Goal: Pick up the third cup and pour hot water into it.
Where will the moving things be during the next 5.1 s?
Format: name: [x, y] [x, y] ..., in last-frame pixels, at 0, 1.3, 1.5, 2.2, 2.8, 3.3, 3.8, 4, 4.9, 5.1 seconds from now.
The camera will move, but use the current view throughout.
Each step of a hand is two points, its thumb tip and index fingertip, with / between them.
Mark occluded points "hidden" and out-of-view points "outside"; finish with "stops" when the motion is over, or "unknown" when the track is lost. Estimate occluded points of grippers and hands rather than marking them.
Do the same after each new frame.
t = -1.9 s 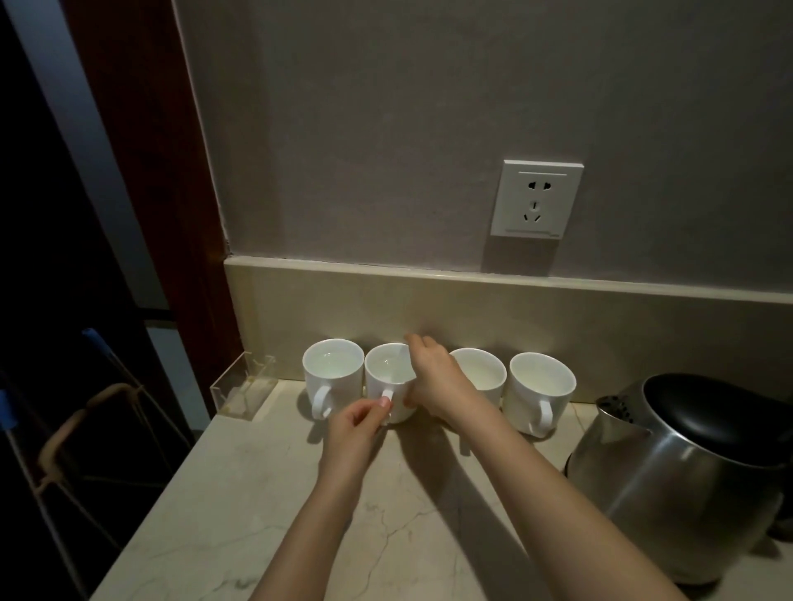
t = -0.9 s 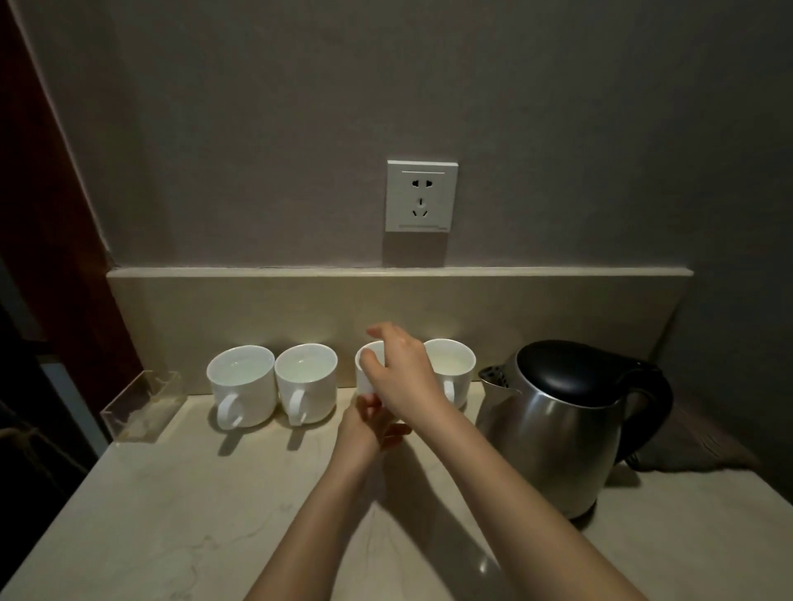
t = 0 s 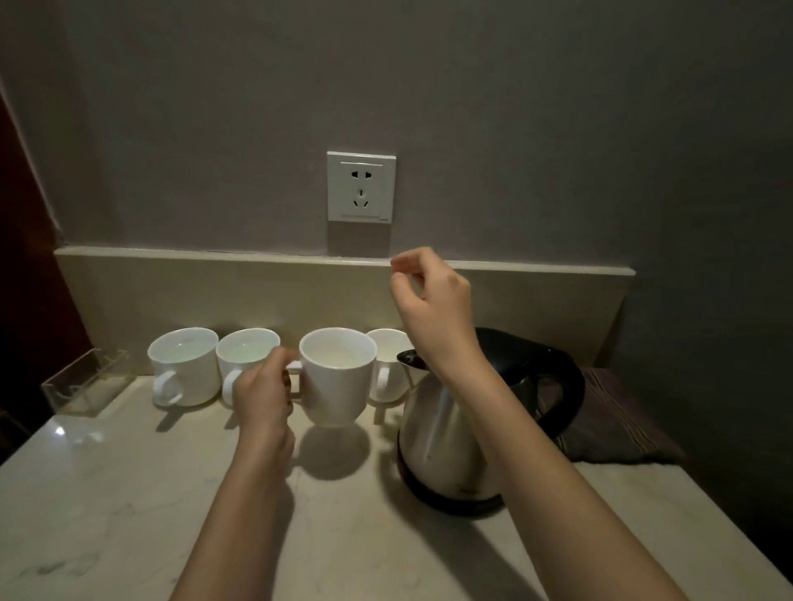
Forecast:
white ceramic mug: [337, 375] [365, 397] [344, 408] [272, 413] [268, 416] [285, 412] [334, 412] [344, 413] [344, 422] [346, 424]
steel electric kettle with black handle: [465, 427] [469, 420] [461, 414] [414, 348] [404, 339] [413, 334] [446, 337] [457, 338] [465, 346] [465, 346]
left hand: [290, 355]/[285, 369] [307, 379]/[288, 390] [295, 386]/[288, 395] [240, 403]/[224, 416] [240, 402]/[237, 412] [255, 404]/[250, 410] [291, 400]/[280, 409] [300, 402]/[285, 411] [307, 406]/[295, 417] [312, 409]/[301, 421]
right hand: [399, 271]/[392, 260] [533, 392]/[541, 396] [523, 378]/[531, 377] [472, 275]/[477, 284] [447, 250]/[450, 267] [453, 238]/[462, 255] [489, 242]/[498, 265] [502, 245]/[514, 269] [506, 251]/[511, 266] [507, 248]/[515, 268]

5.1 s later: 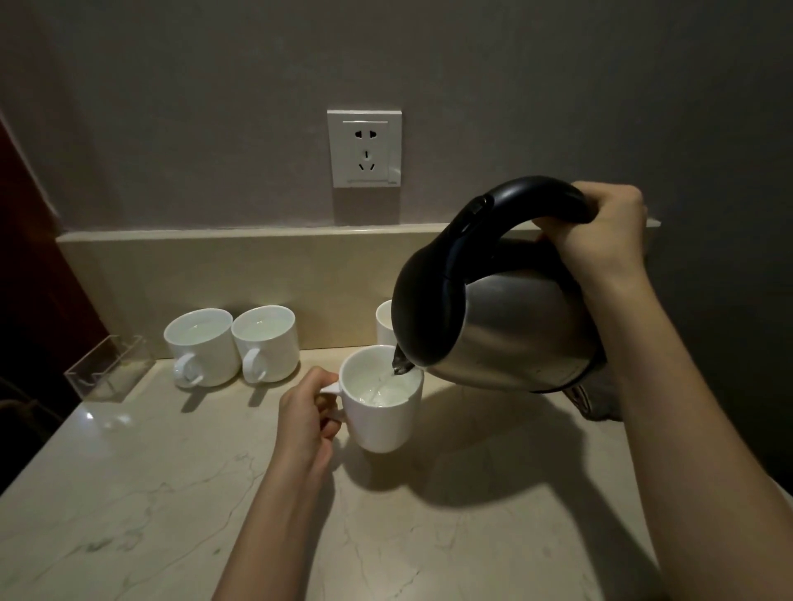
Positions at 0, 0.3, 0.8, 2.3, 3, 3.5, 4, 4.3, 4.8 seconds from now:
steel electric kettle with black handle: [496, 310] [500, 313] [499, 315] [495, 313] [501, 318] [515, 352] [518, 362] [508, 367] [505, 366]
left hand: [336, 383]/[327, 395] [337, 383]/[328, 399] [333, 388]/[324, 401] [335, 396]/[329, 406] [331, 381]/[325, 396] [338, 377]/[329, 393] [340, 370]/[336, 389] stops
right hand: [533, 204]/[543, 224] [541, 200]/[553, 223] [540, 203]/[554, 225] [530, 193]/[544, 218] [560, 237]/[567, 242] [582, 335]/[596, 337] [582, 356]/[586, 359] [572, 358]/[580, 363] [638, 394]/[639, 383]

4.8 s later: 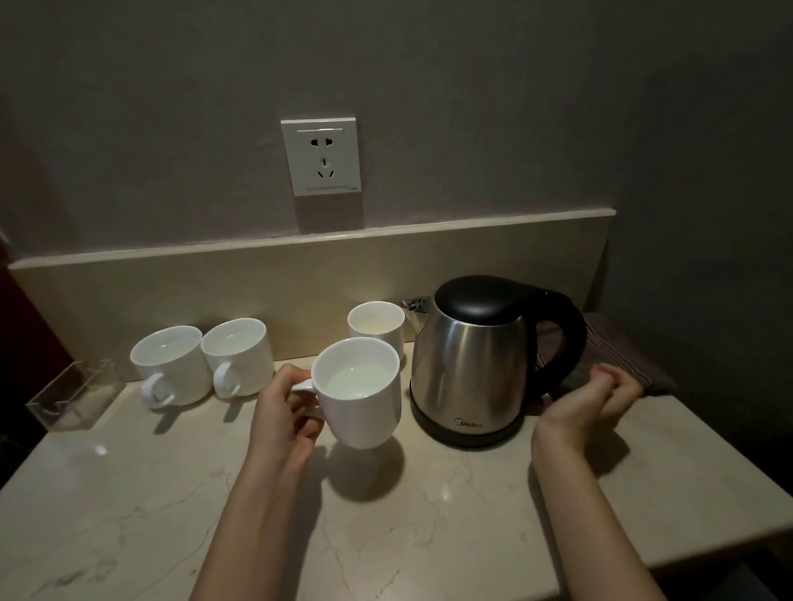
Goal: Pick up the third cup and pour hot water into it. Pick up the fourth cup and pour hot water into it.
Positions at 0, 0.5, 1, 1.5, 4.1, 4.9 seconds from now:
white ceramic mug: [358, 392] [326, 383] [289, 380] [301, 362] [298, 344] [298, 344]
white ceramic mug: [378, 327] [378, 327] [378, 327] [378, 327] [354, 307] [390, 327]
left hand: [311, 378]/[301, 394] [276, 379]/[270, 400] [250, 391]/[254, 404] [279, 372]/[280, 404] [383, 353]/[390, 365] [352, 361]/[367, 374]
right hand: [598, 376]/[599, 366] [344, 421]/[365, 397] [283, 416]/[314, 378] [299, 389]/[327, 351] [377, 294]/[366, 278] [563, 315]/[566, 305]

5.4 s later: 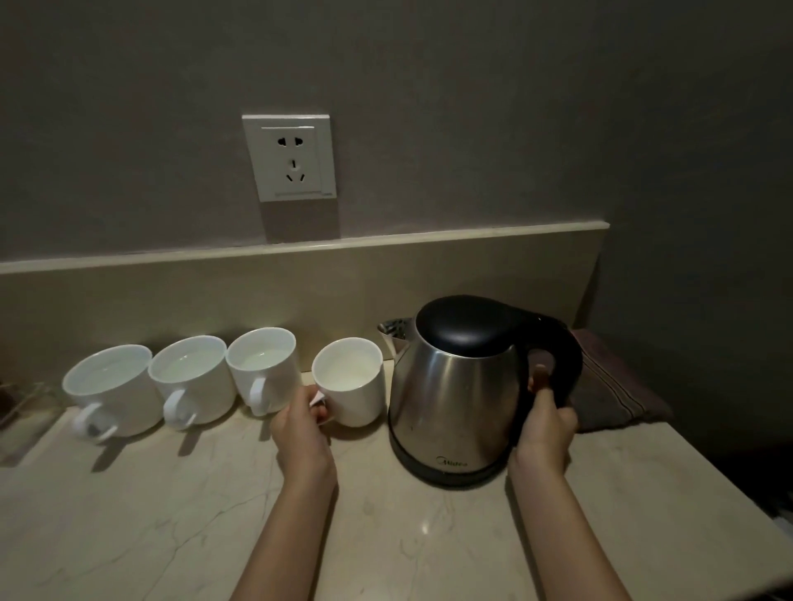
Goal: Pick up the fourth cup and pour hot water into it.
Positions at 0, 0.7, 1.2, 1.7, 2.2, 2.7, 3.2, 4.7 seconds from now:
white ceramic mug: [349, 380] [315, 426] [299, 443] stops
steel electric kettle with black handle: [457, 389] [452, 372] [437, 356] [429, 347] [422, 339] [416, 333] [412, 329] [385, 316]
left hand: [313, 390]/[321, 397] [262, 396]/[262, 400] [243, 423]/[245, 424] [232, 421]/[236, 443] [233, 420]/[233, 436] [234, 420]/[233, 442] [236, 420]/[234, 442] [239, 417]/[234, 435]
right hand: [543, 372]/[538, 388] [519, 323]/[523, 314] [468, 275]/[472, 276] [445, 259]/[455, 263] [429, 246]/[443, 258] [411, 233]/[424, 246] [403, 228]/[414, 240] [357, 207]/[369, 219]

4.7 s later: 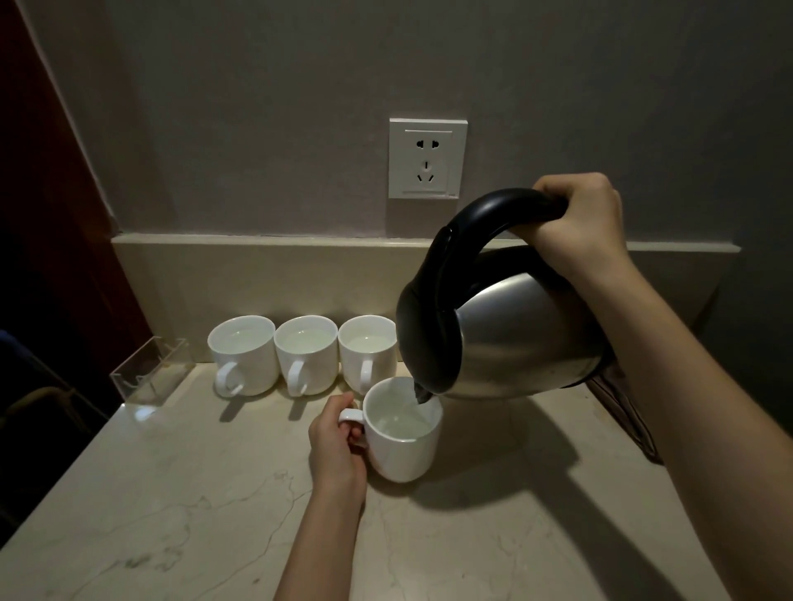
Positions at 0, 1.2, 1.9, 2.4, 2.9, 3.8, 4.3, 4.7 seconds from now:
steel electric kettle with black handle: [498, 317] [532, 313] [534, 312] [536, 310] [540, 308] [533, 310] [519, 331] [535, 359]
right hand: [500, 210]/[516, 222] [533, 199]/[558, 216] [539, 195]/[554, 207] [544, 197]/[562, 209] [545, 195]/[557, 200] [540, 196]/[560, 208] [572, 246]/[582, 249] [620, 337]/[633, 333]

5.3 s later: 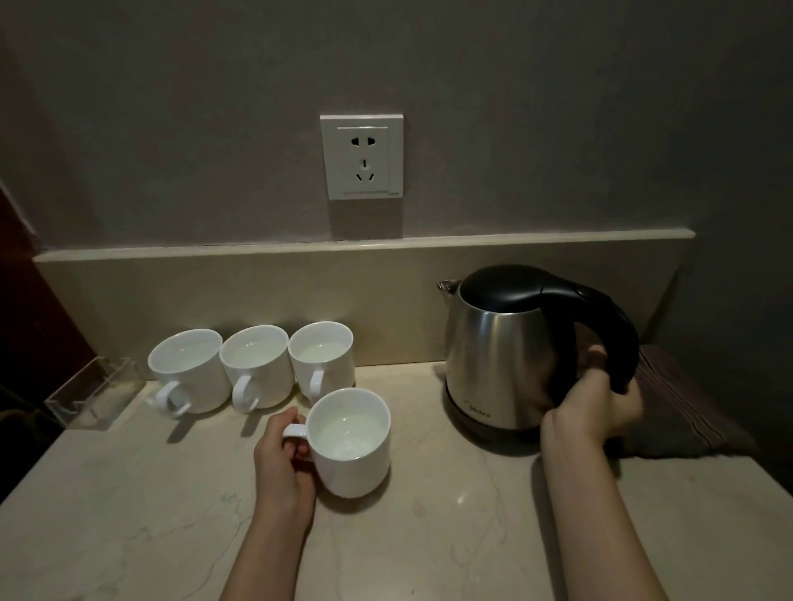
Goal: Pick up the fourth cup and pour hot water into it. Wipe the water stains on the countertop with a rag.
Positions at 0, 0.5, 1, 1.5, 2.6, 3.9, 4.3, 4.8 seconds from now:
white ceramic mug: [349, 441] [350, 442] [349, 441] [348, 444] [377, 418] [385, 354] [405, 367] [405, 367]
left hand: [294, 409]/[295, 421] [295, 407]/[294, 425] [295, 407]/[294, 425] [301, 407]/[310, 420] [362, 434]/[361, 479] [379, 372]/[387, 389] [412, 336]/[419, 333] [743, 321]/[772, 323]
right hand: [590, 358]/[597, 351] [579, 364]/[587, 355] [513, 398]/[616, 371] [505, 400]/[623, 378] [359, 469]/[400, 401] [391, 371]/[414, 341] [436, 313]/[442, 292] [710, 306]/[725, 288]

